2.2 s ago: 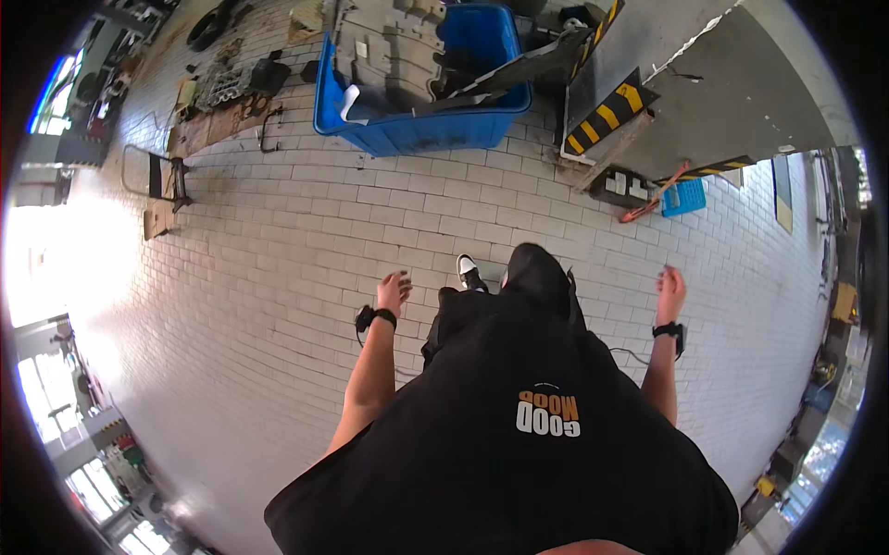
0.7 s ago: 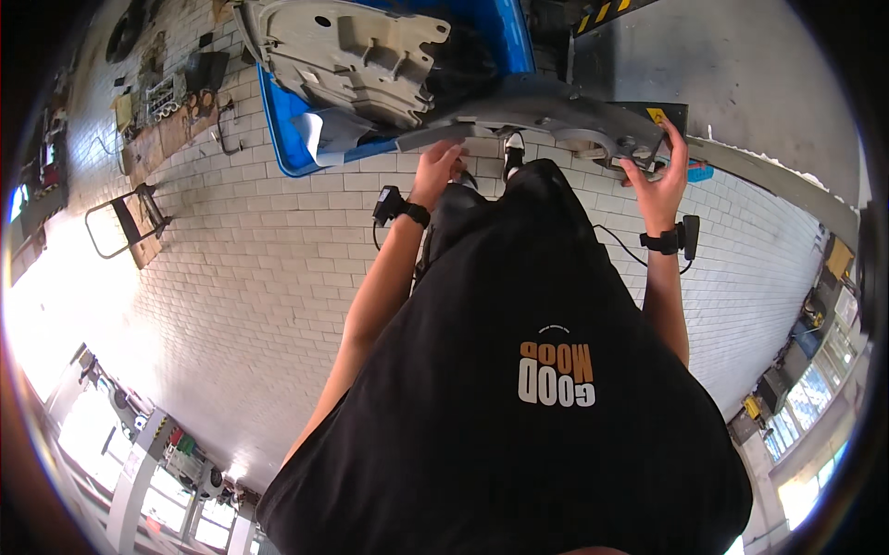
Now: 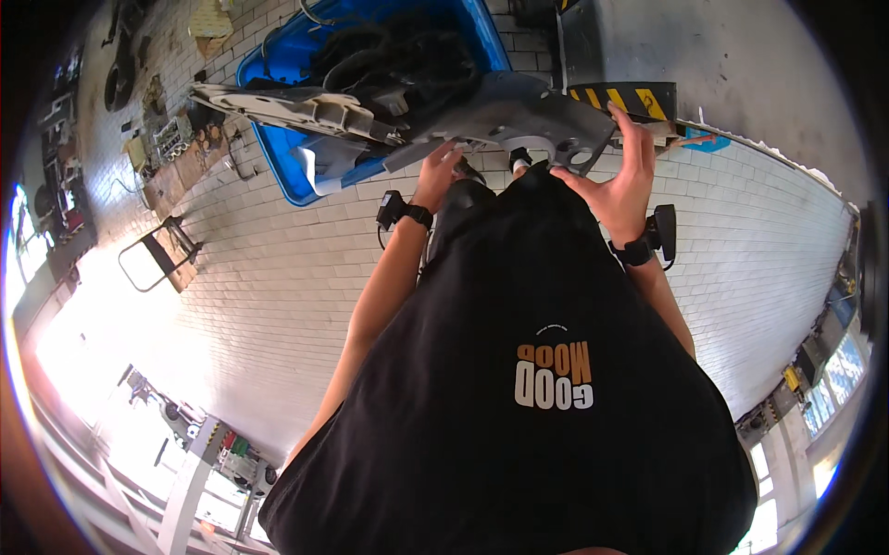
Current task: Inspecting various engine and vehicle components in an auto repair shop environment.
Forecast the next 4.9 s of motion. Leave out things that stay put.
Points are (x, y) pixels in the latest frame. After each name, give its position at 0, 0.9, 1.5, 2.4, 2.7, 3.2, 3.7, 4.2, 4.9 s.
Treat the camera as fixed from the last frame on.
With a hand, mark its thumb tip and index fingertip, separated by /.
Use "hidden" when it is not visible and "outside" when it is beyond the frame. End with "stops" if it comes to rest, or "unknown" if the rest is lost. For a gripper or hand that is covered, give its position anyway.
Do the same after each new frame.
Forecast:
long black plastic trim panel: (511, 114) (487, 127) stops
dusty grey underbody splash shield: (303, 111) (303, 111) (333, 89) (326, 93) stops
left hand: (460, 150)/(460, 143) (376, 245)/(375, 236) (358, 287)/(361, 278) (326, 323)/(330, 316) (299, 307)/(304, 301) (270, 300)/(276, 293) (272, 307)/(277, 300) (265, 316)/(270, 310) (197, 317)/(202, 312)
right hand: (558, 164)/(615, 106) (560, 107)/(539, 37) (282, 74)/(280, 52) (313, 38)/(308, 30) (327, 27)/(349, 3) (731, 110)/(694, 62) unknown

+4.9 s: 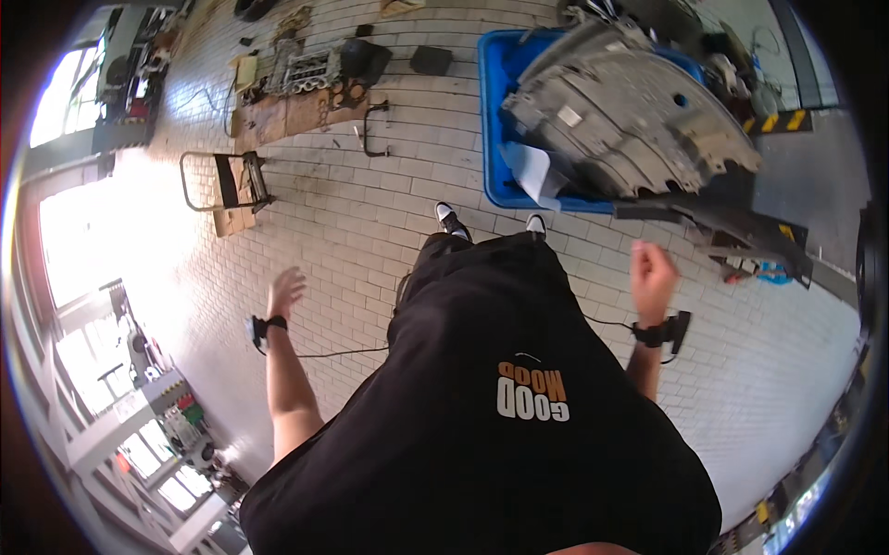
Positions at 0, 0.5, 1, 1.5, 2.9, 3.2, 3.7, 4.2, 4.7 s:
left hand: (292, 270)/(298, 267) (263, 181)/(273, 175) (352, 151)/(362, 150) (367, 77)/(368, 78) (284, 138)/(288, 139) (255, 167)/(259, 164) (240, 204)/(246, 201) (216, 197)/(221, 196) (215, 145)/(220, 146)
right hand: (640, 246)/(642, 255) (431, 120)/(439, 117) (315, 117)/(320, 112) (247, 150)/(263, 137) (289, 57)/(297, 58) (292, 77)/(301, 77) (347, 100)/(355, 107) (318, 110)/(325, 116) (302, 111)/(305, 118)

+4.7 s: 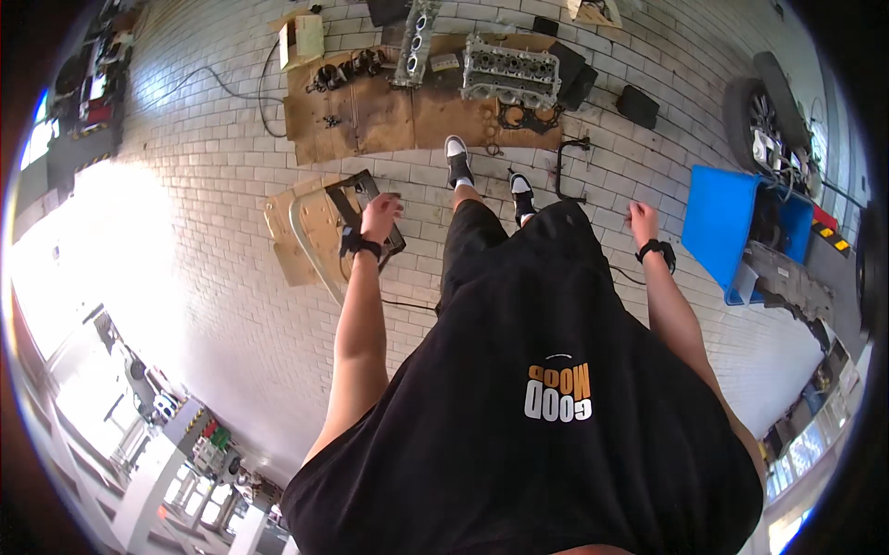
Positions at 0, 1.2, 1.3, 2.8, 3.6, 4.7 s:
left hand: (396, 198)/(400, 197) (455, 187)/(456, 181) (455, 187)/(456, 181) (460, 184)/(462, 176) (462, 180)/(464, 172) (451, 181)/(448, 168)
right hand: (632, 201)/(628, 209) (561, 109)/(564, 112) (560, 108)/(564, 109) (524, 111)/(518, 112) (503, 115)/(499, 116) (424, 76)/(422, 76)

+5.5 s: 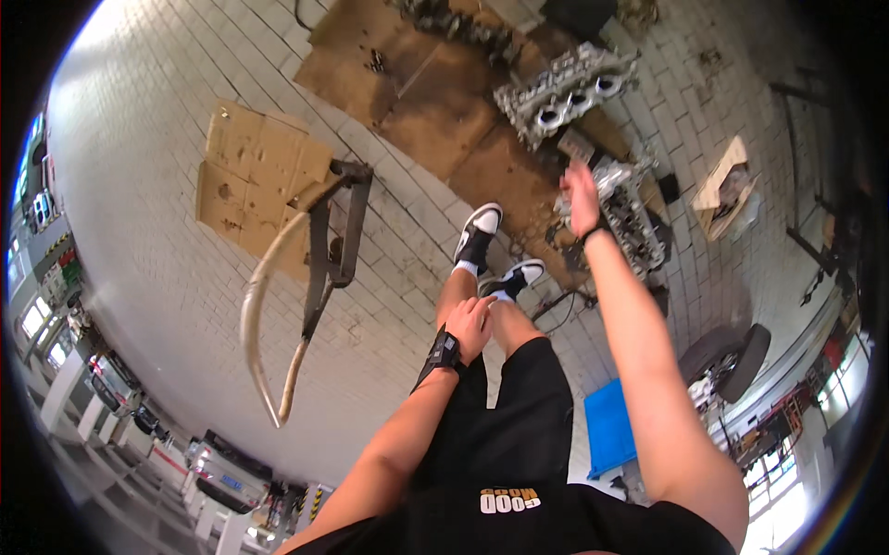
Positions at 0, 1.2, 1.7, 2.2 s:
left hand: (488, 314)/(493, 299) (528, 299)/(526, 282) (530, 363)/(531, 354) (575, 411)/(575, 403)
right hand: (569, 171)/(568, 165) (528, 458)/(528, 451) (465, 478)/(467, 472) (500, 500)/(503, 493)

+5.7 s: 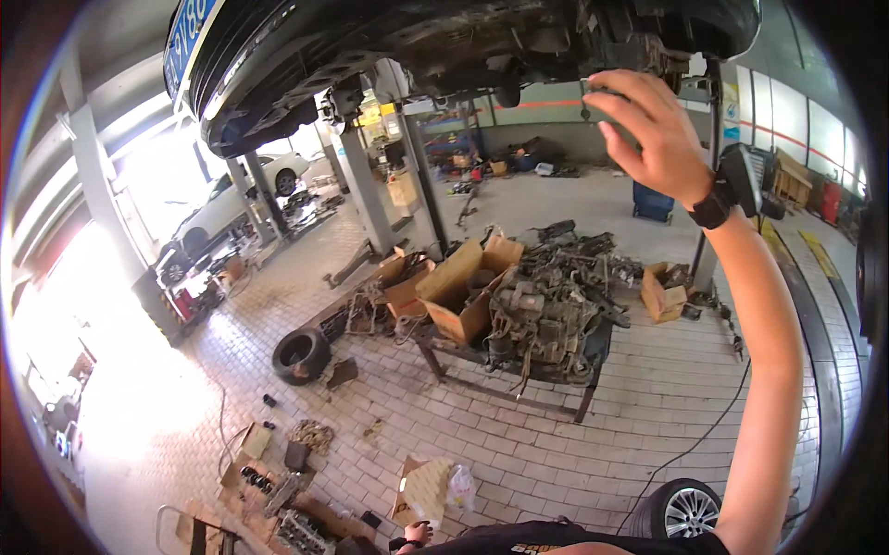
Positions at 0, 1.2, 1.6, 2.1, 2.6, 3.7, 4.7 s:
right hand: (613, 121)/(596, 97) (569, 397)/(563, 400) (631, 508)/(629, 508) (634, 504)/(630, 505) (637, 524)/(633, 524) (673, 541)/(670, 538) (753, 432)/(750, 432)

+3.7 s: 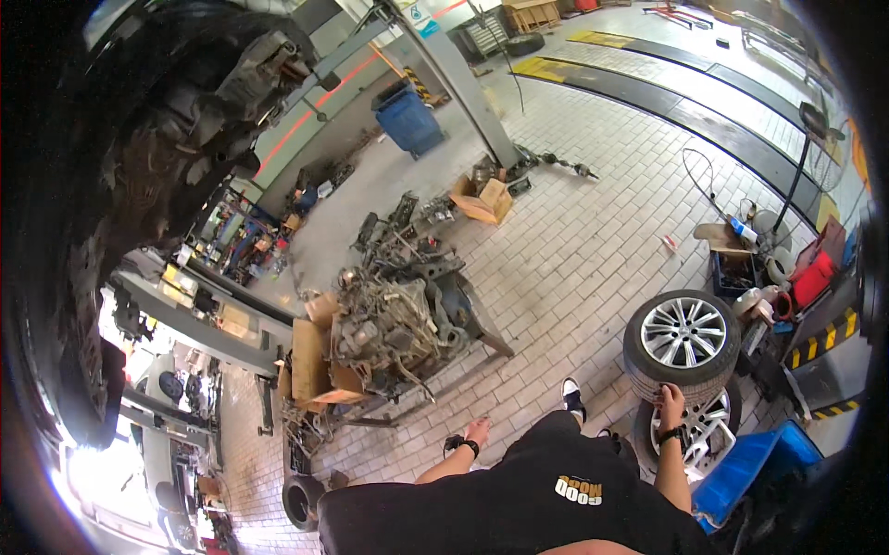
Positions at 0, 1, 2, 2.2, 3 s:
left hand: (488, 418)/(488, 416) (489, 327)/(491, 329) (507, 244)/(508, 247) (509, 239)/(512, 241) (530, 223)/(530, 226)
right hand: (666, 386)/(661, 386) (647, 242)/(644, 244) (611, 135)/(609, 138) (605, 131)/(603, 134) (537, 90)/(536, 94)

